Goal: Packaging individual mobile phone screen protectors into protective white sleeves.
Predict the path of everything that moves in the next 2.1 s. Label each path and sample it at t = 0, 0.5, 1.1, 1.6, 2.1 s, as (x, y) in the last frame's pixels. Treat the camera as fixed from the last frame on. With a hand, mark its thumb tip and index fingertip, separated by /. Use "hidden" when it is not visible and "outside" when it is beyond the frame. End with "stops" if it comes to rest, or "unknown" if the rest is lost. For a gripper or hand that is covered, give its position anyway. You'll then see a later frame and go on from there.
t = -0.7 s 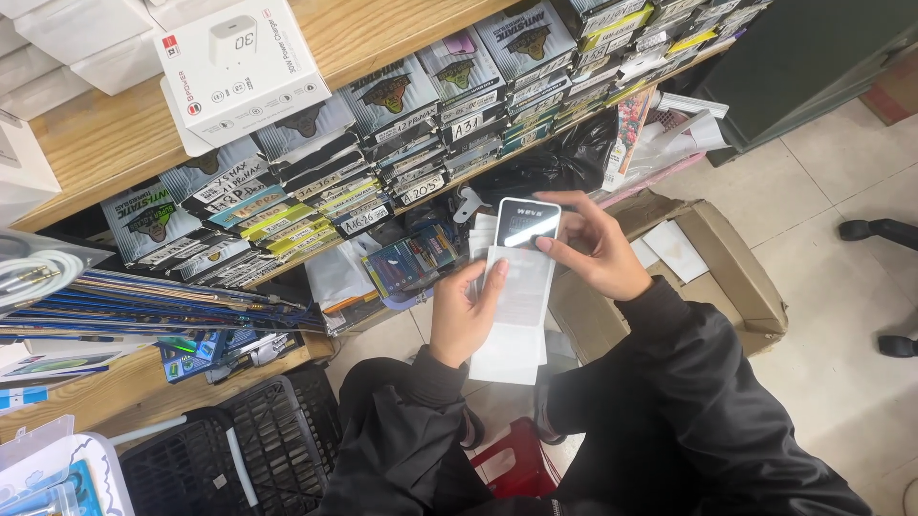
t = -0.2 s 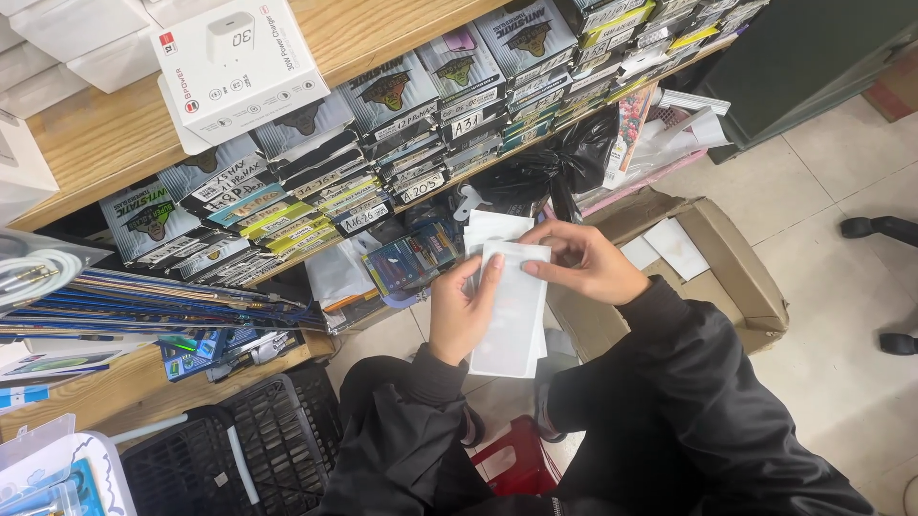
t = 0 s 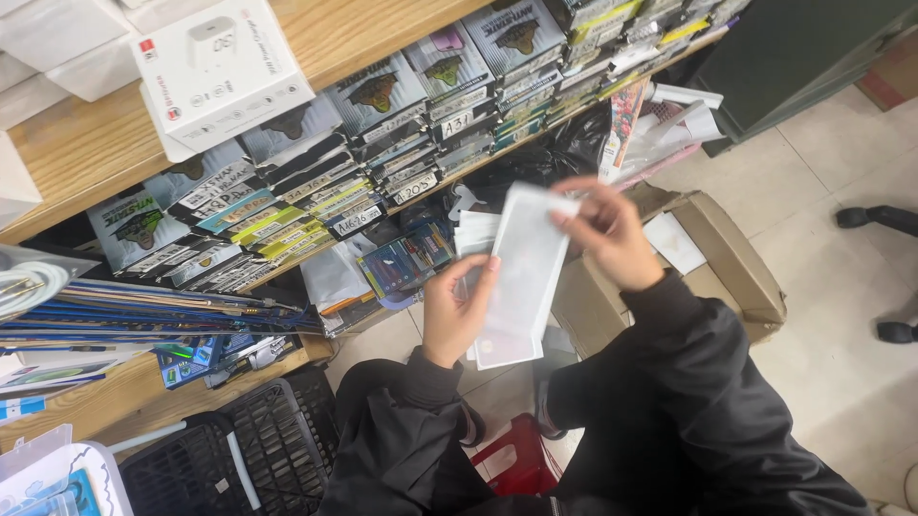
white protective sleeve: (526, 262) (689, 257) (675, 256) (675, 234) hidden
stack of white sleeves and screen protectors: (491, 298) (503, 284) (515, 268) (518, 269) (499, 279)
left hand: (495, 265)/(501, 262) (489, 263)/(503, 247) (504, 254)/(513, 249) (507, 255)/(518, 250) (492, 259)/(492, 240)
right hand: (554, 220)/(552, 190) (721, 272)/(725, 273) (688, 274)/(688, 274) (671, 257)/(690, 255) (574, 201)/(558, 194)

